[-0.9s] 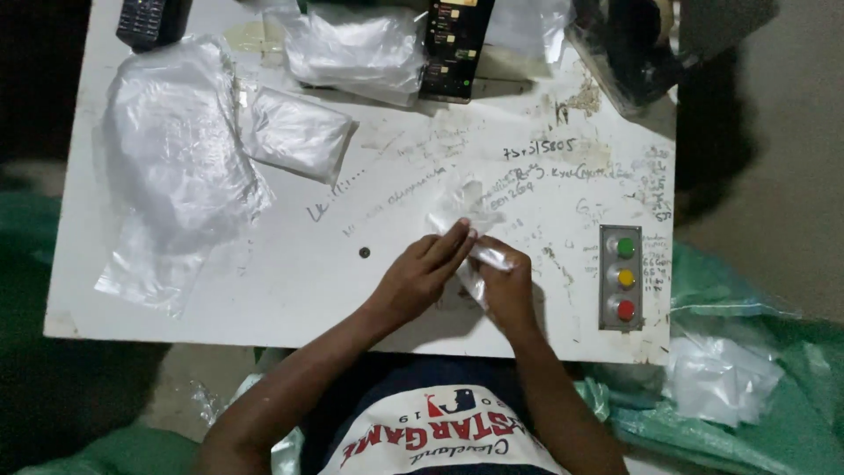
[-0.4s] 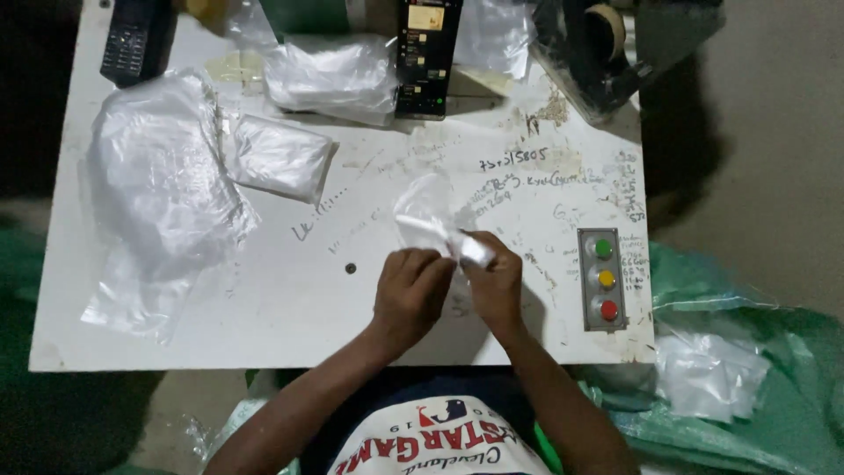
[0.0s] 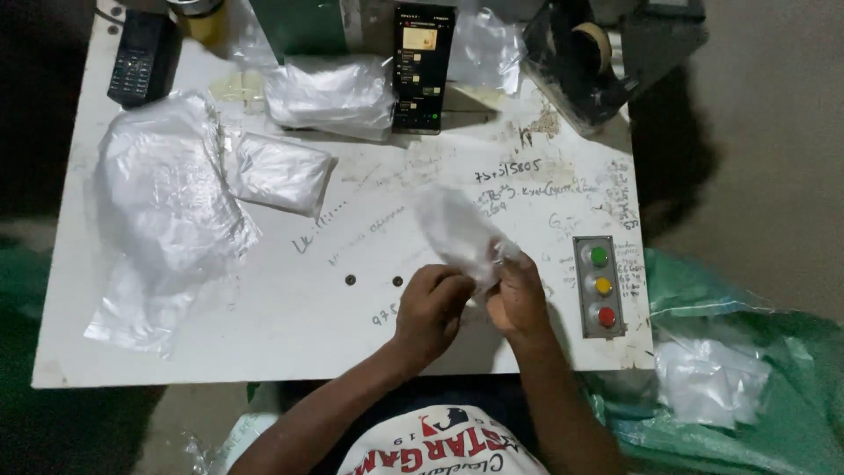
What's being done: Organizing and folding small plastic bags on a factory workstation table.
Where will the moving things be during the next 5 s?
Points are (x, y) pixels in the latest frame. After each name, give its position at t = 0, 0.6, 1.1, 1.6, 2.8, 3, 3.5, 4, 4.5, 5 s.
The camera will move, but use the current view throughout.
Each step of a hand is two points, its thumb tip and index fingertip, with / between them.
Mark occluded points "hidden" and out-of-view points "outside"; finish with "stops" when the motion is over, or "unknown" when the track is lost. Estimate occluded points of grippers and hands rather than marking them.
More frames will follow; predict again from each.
small clear plastic bag packet: (464, 240) (403, 270) (405, 236) (409, 260) (422, 336) (422, 348) (368, 248) (396, 249) (456, 269) (798, 367)
left hand: (469, 284)/(472, 282) (411, 296)/(408, 261) (397, 246)/(390, 209) (451, 275)/(454, 274) (412, 313)/(404, 289) (409, 327)/(397, 334) (371, 277)/(365, 262) (415, 272)/(420, 268) (436, 279)/(438, 284) (440, 281)/(442, 266)
right hand: (488, 245)/(477, 251) (438, 239)/(417, 248) (341, 241)/(352, 187) (470, 271)/(475, 220) (429, 309)/(434, 311) (441, 324)/(443, 326) (624, 36)/(602, 84) (563, 165)/(560, 176) (437, 291)/(446, 245) (751, 387)/(776, 397)

